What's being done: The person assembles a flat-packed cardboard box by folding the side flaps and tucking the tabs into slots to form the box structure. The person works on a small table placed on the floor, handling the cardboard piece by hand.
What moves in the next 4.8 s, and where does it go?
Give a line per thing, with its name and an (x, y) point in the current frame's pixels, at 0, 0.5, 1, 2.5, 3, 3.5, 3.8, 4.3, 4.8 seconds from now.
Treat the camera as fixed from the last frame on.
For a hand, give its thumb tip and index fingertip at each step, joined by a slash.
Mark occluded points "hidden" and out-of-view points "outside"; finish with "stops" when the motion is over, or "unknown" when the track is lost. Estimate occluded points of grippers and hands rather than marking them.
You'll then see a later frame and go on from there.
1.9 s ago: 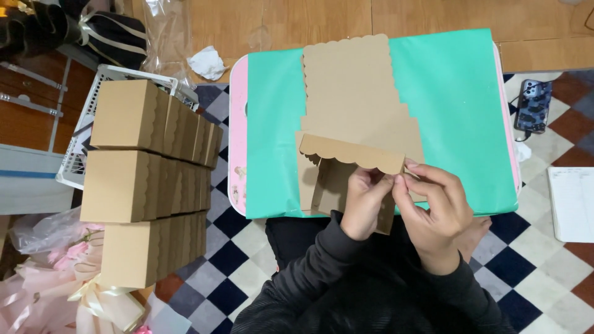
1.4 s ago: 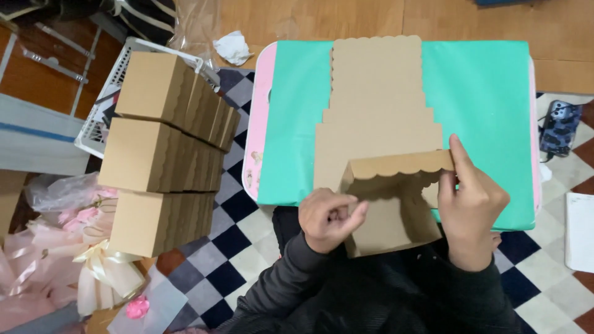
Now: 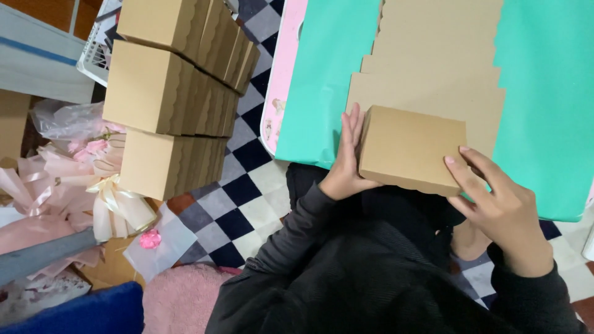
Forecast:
folded brown cardboard box with scalloped lid: (412, 150) (422, 142) (427, 149) (537, 178) (545, 160) (422, 126) (399, 126) (402, 127) (379, 127)
left hand: (389, 182)/(343, 115) (389, 158)/(395, 124) (395, 147)/(399, 106) (491, 192)/(506, 112) (495, 206)/(504, 136) (390, 166)/(380, 118) (383, 152)/(360, 109) (399, 133)/(389, 96) (372, 174)/(330, 115)
right hand: (458, 176)/(451, 160) (468, 179)/(461, 155) (467, 190)/(473, 156) (520, 212)/outside outside (444, 163)/(477, 143) (435, 160)/(473, 130) (407, 143)/(414, 118) (416, 132)/(429, 115)

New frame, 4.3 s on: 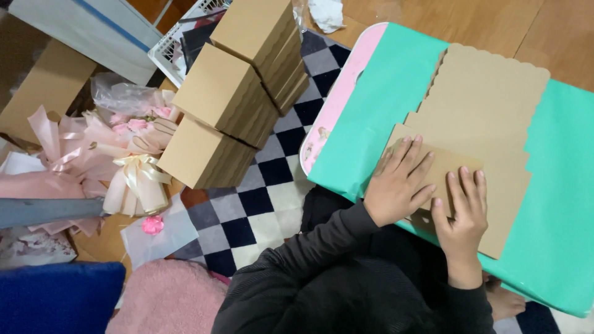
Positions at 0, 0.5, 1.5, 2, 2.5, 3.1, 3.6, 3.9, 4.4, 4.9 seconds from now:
folded brown cardboard box with scalloped lid: (438, 181) (419, 176) (170, 155) (175, 149) stops
flat brown cardboard box blank with scalloped edge: (469, 141) (469, 141) (469, 141) (469, 141) (469, 141) (469, 141) (469, 141) (468, 149) (465, 158) (466, 150)
left hand: (435, 185)/(434, 152) (406, 215)/(381, 154) (193, 172)/(147, 166) (195, 164)/(131, 172) (339, 201)/(293, 161) (404, 237)/(429, 197) (407, 213)/(435, 180) (406, 221)/(436, 185) (408, 221)/(442, 181) (411, 215)/(436, 186)
right hand: (440, 196)/(452, 176) (452, 188)/(465, 177) (467, 168)/(461, 166) (418, 202)/(423, 177) (400, 221)/(412, 181) (420, 237)/(442, 209) (413, 219)/(427, 196) (420, 213)/(435, 206) (502, 197)/(527, 170) (455, 244)/(459, 203)

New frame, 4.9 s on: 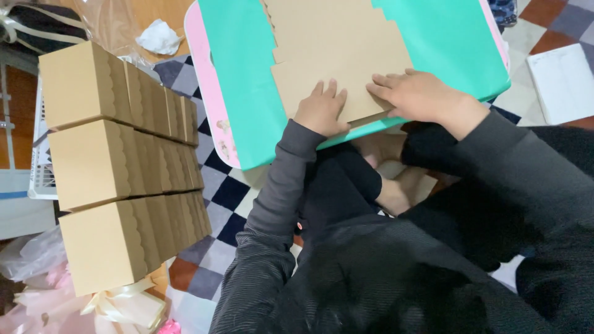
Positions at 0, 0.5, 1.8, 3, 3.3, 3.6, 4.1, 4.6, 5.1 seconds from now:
flat brown cardboard box blank with scalloped edge: (334, 42) (340, 50) (328, 28) (329, 41) (330, 40) (329, 40) (331, 34) (333, 43) (334, 47)
left hand: (348, 128)/(345, 90) (350, 160)/(355, 128) (341, 103)/(336, 85) (367, 133)/(345, 113) (354, 143)/(324, 117) (335, 152)/(305, 125) (337, 131)/(305, 91) (313, 144)/(277, 107) (308, 151)/(310, 142)
right hand: (392, 118)/(367, 85) (417, 128)/(403, 112) (365, 89)/(376, 50) (365, 142)/(349, 106) (373, 134)/(369, 94) (394, 112)/(392, 85) (395, 103)/(409, 57) (430, 97)/(431, 95) (431, 118)/(441, 99)

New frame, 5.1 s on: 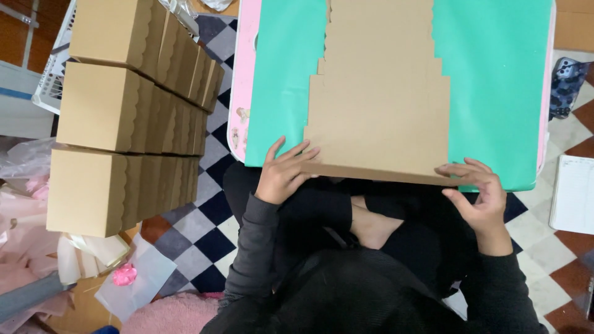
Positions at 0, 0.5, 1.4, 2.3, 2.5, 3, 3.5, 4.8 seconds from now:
flat brown cardboard box blank with scalloped edge: (379, 79) (383, 78) (380, 63) (380, 66) (381, 66) (382, 65) (382, 66) (379, 125)
left hand: (312, 170)/(318, 162) (316, 114)/(308, 100) (331, 99)/(328, 78) (363, 145)/(359, 121) (364, 148)/(360, 121) (356, 156)/(351, 124) (353, 131)/(332, 99) (329, 103)/(317, 76)
right hand: (444, 189)/(462, 176) (448, 112)/(452, 120) (379, 128)/(377, 114) (375, 147)/(375, 114) (395, 145)/(401, 112) (419, 149)/(424, 123) (403, 140)/(432, 114) (424, 107)/(446, 80)

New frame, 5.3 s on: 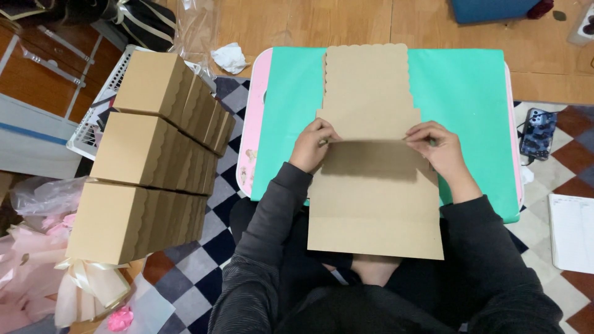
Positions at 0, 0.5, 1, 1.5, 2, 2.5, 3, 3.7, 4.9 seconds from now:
flat brown cardboard box blank with scalloped edge: (374, 186) (378, 190) (379, 192) (372, 191) (368, 189) (364, 191) (366, 192) (369, 197) (370, 199)
left hand: (334, 146)/(336, 141) (369, 148)/(369, 134) (380, 184)/(372, 150) (374, 172)/(370, 138) (365, 168)/(349, 137) (367, 172)/(355, 143) (367, 172)/(355, 144) (370, 209)/(359, 163) (355, 213)/(356, 175)
right hand: (406, 148)/(409, 138) (406, 145)/(405, 148) (402, 155)/(389, 146) (377, 164)/(373, 141) (387, 159)/(395, 135) (372, 167)/(397, 137) (371, 167)/(387, 141) (365, 166)/(361, 144) (379, 213)/(383, 172)

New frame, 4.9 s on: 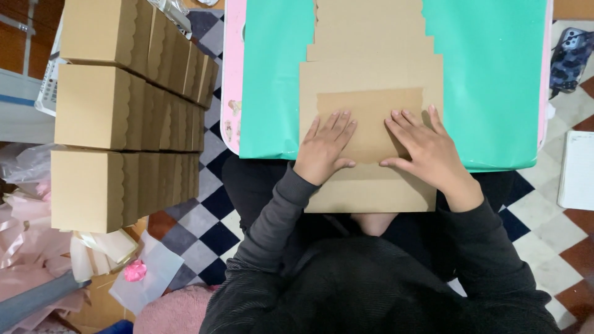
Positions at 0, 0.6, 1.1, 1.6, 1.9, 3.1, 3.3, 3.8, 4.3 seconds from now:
flat brown cardboard box blank with scalloped edge: (370, 148) (371, 164) (373, 173) (370, 179) (372, 174) (375, 163) (374, 164) (354, 66) (333, 78)
left hand: (354, 164)/(355, 122) (360, 162)/(362, 131) (355, 144)/(358, 138) (359, 134)/(370, 130) (346, 128)/(365, 129) (353, 124)/(347, 93) (331, 114)/(349, 93) (222, 77)/(215, 71) (242, 111)/(241, 100)
right hand: (380, 164)/(385, 118) (389, 156)/(389, 126) (391, 140)/(391, 130) (389, 124)/(379, 134) (415, 117)/(408, 134) (434, 108)/(450, 102) (429, 119)/(450, 92) (523, 115)/(520, 110) (431, 133)/(414, 113)

